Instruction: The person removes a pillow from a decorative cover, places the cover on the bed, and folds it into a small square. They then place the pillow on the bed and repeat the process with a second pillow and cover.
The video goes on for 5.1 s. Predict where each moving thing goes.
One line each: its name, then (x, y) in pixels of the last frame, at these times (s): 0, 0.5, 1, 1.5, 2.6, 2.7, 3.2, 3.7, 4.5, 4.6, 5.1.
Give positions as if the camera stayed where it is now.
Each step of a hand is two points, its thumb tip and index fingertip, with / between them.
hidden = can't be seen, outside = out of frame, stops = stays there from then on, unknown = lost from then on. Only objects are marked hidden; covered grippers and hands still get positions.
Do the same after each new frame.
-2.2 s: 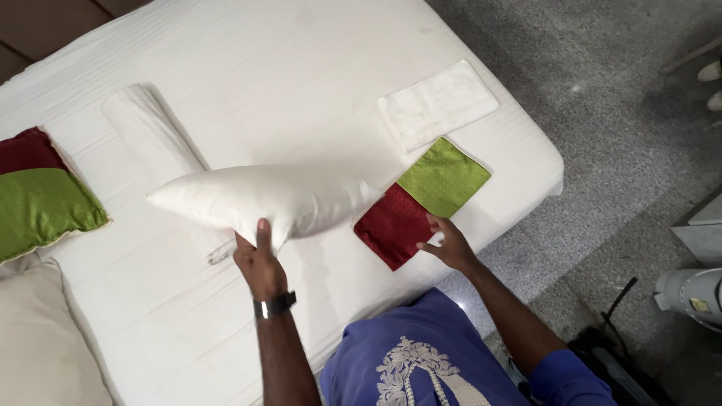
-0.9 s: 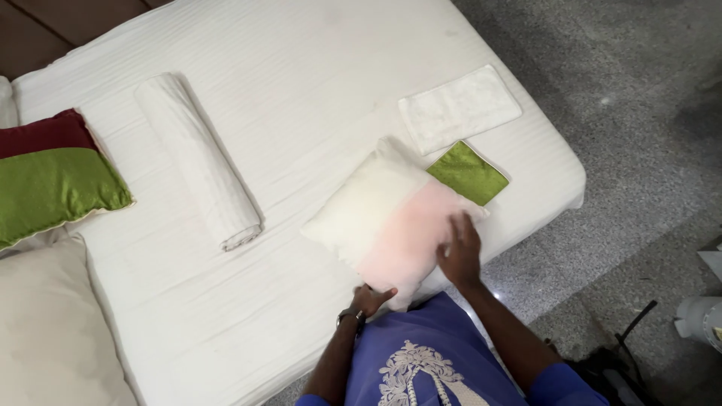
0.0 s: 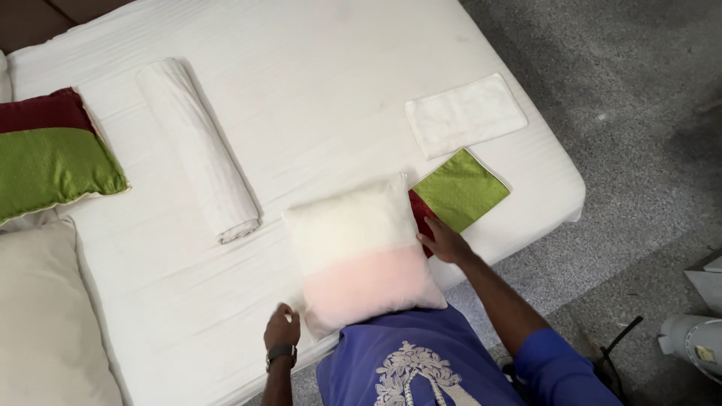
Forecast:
white and pink cushion: (363, 255) (360, 240) (363, 234) (364, 239) (368, 225) (369, 218) (335, 120) (327, 128) stops
green and red cushion cover: (448, 202) (448, 202) (448, 202) (448, 202) (448, 202) (448, 202) (448, 202) (437, 210) (393, 228) (394, 235) (395, 244)
left hand: (296, 313)/(291, 317) (365, 280)/(351, 227) (367, 266)/(344, 214) (366, 263)/(339, 216) (333, 250)/(327, 266) (327, 239)/(322, 254) (298, 172)/(279, 176) (389, 240)/(369, 238) (352, 246)/(351, 261) (352, 254)/(352, 273) (349, 272)/(329, 260)
right hand: (419, 236)/(428, 217) (384, 278)/(375, 220) (380, 265)/(378, 208) (377, 241)/(385, 202) (415, 249)/(419, 231) (424, 232)/(428, 216) (407, 149)/(422, 131) (406, 254)/(406, 234) (403, 277)/(394, 255) (407, 277)/(399, 259) (451, 229)/(459, 224)

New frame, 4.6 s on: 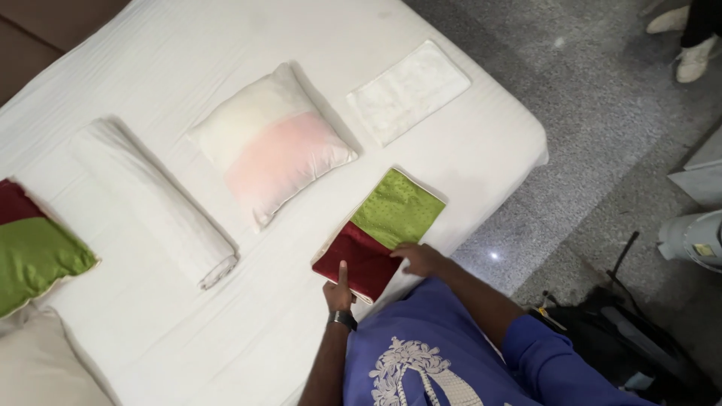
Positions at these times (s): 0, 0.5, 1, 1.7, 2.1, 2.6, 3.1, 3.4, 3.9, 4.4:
green and red cushion cover: (379, 233) (383, 241) (387, 249) (392, 241) (407, 225) (400, 220) (405, 231) (418, 242) (427, 259) (412, 262)
left hand: (343, 263)/(348, 280) (344, 281)/(322, 273) (327, 280)/(327, 280) (354, 265)/(336, 251) (414, 255)/(411, 235) (404, 271)/(399, 257) (373, 252)/(365, 240) (394, 264)/(386, 252) (400, 271)/(391, 271) (391, 264)/(381, 278)
right hand: (403, 270)/(391, 254) (436, 209)/(443, 201) (450, 219)/(456, 216) (409, 290)/(394, 268) (400, 273)/(399, 242) (430, 241)/(431, 238) (416, 264)/(421, 263) (443, 262)/(446, 268) (454, 282)/(452, 289) (430, 268)/(434, 268)

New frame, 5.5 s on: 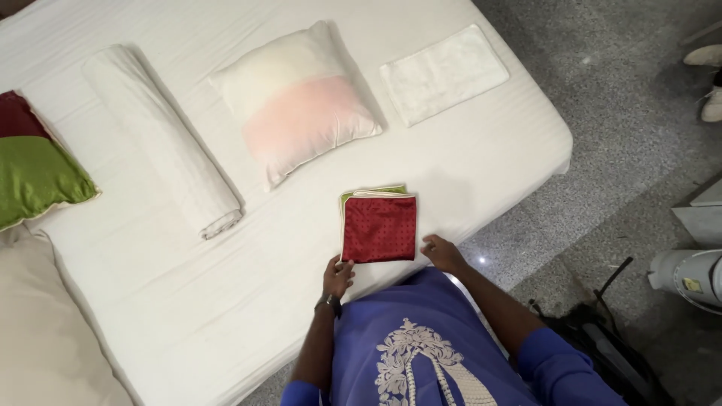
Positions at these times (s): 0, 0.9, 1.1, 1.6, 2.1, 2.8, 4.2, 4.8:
green and red cushion cover: (379, 227) (374, 225) (370, 225) (369, 224) (370, 231) (366, 229) (365, 203) (337, 214)
left hand: (352, 260)/(343, 256) (349, 262)/(356, 262) (356, 261)/(359, 263) (359, 261)/(356, 264) (352, 270)/(348, 276) (359, 265)/(353, 269) (329, 218)/(307, 190) (343, 215)/(340, 209)
right hand: (420, 249)/(424, 241) (400, 214)/(396, 194) (396, 210)/(397, 181) (346, 233)/(324, 217) (345, 227)/(346, 213) (332, 221)/(331, 215) (391, 216)/(389, 188) (361, 215)/(356, 199)

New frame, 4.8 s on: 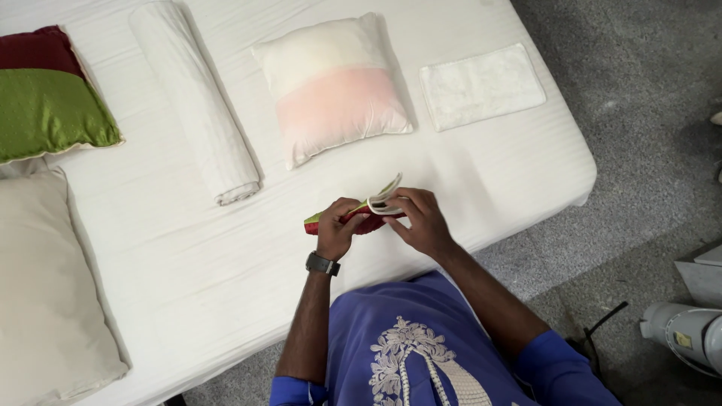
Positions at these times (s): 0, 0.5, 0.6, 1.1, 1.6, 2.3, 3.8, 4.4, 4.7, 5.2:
green and red cushion cover: (363, 214) (365, 219) (380, 214) (397, 247) (397, 219) (383, 226) (379, 232) (381, 232) (380, 234) (385, 236)
left hand: (368, 217)/(366, 210) (374, 219)/(374, 211) (379, 227)/(375, 215) (387, 250)/(392, 234) (364, 218)/(364, 212) (360, 259)/(347, 245) (365, 262)/(354, 269) (364, 269)/(352, 271) (360, 272)/(355, 273) (366, 270)/(359, 268)
right hand: (387, 219)/(386, 203) (377, 217)/(373, 210) (381, 214)/(374, 207) (382, 211)/(377, 210) (414, 177)/(432, 157) (423, 255)/(422, 249) (396, 241)/(411, 231) (398, 247)/(403, 245) (394, 246)/(403, 240) (399, 231)/(416, 227)

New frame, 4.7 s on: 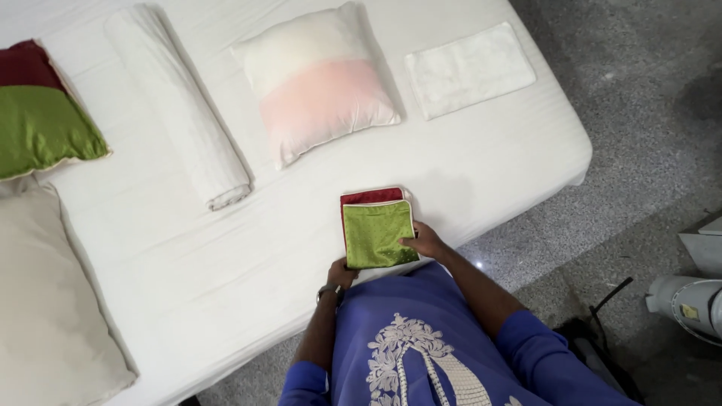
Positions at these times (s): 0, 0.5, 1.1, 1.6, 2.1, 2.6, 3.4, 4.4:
green and red cushion cover: (379, 230) (385, 232) (384, 231) (385, 227) (375, 222) (358, 213) (376, 214) (451, 183)
left hand: (362, 269)/(357, 271) (368, 267)/(361, 266) (357, 235)/(350, 237) (366, 240)/(349, 236) (340, 231)/(347, 213) (319, 229)/(326, 213) (333, 191)/(361, 176) (420, 190)/(420, 190)
right hand: (394, 242)/(403, 235) (397, 228)/(416, 221) (414, 214)/(418, 211) (402, 224)/(414, 215) (404, 200)/(407, 217) (402, 191)/(410, 182) (401, 202)/(384, 200) (481, 183)/(492, 171)

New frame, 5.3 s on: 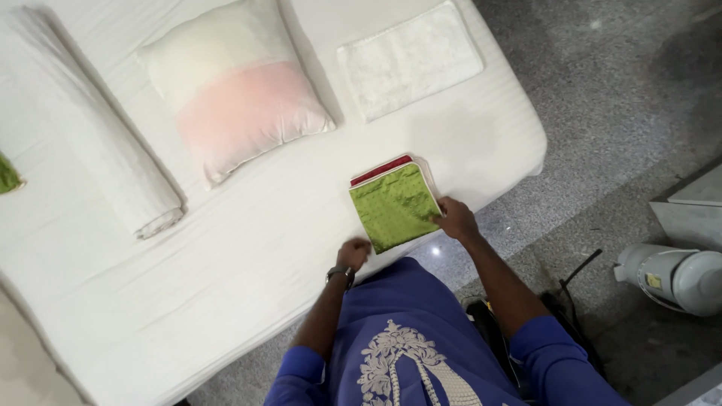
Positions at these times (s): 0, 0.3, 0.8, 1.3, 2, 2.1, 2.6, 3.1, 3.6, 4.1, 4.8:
green and red cushion cover: (395, 204) (398, 200) (398, 196) (395, 193) (384, 192) (379, 193) (374, 177) stops
green and red covered pillow: (8, 176) (8, 176) (8, 176) (8, 176) (8, 176) (8, 176) (8, 176) (8, 176) outside (165, 228) (248, 230)
left hand: (369, 249)/(373, 246) (367, 202)/(361, 210) (365, 194)/(359, 205) (369, 199)/(344, 177) (351, 238)/(344, 222) (321, 247)/(313, 233) (241, 284)/(213, 263) outside outside outside (47, 293)/(63, 284)
right hand: (430, 220)/(436, 207) (413, 187)/(423, 171) (422, 175)/(430, 163) (421, 164)/(428, 151) (380, 210)/(383, 178) (370, 208)/(371, 175) (286, 248)/(265, 214) (263, 250)/(270, 217) (270, 261)/(275, 225) (225, 253)/(257, 213) (362, 211)/(356, 198)

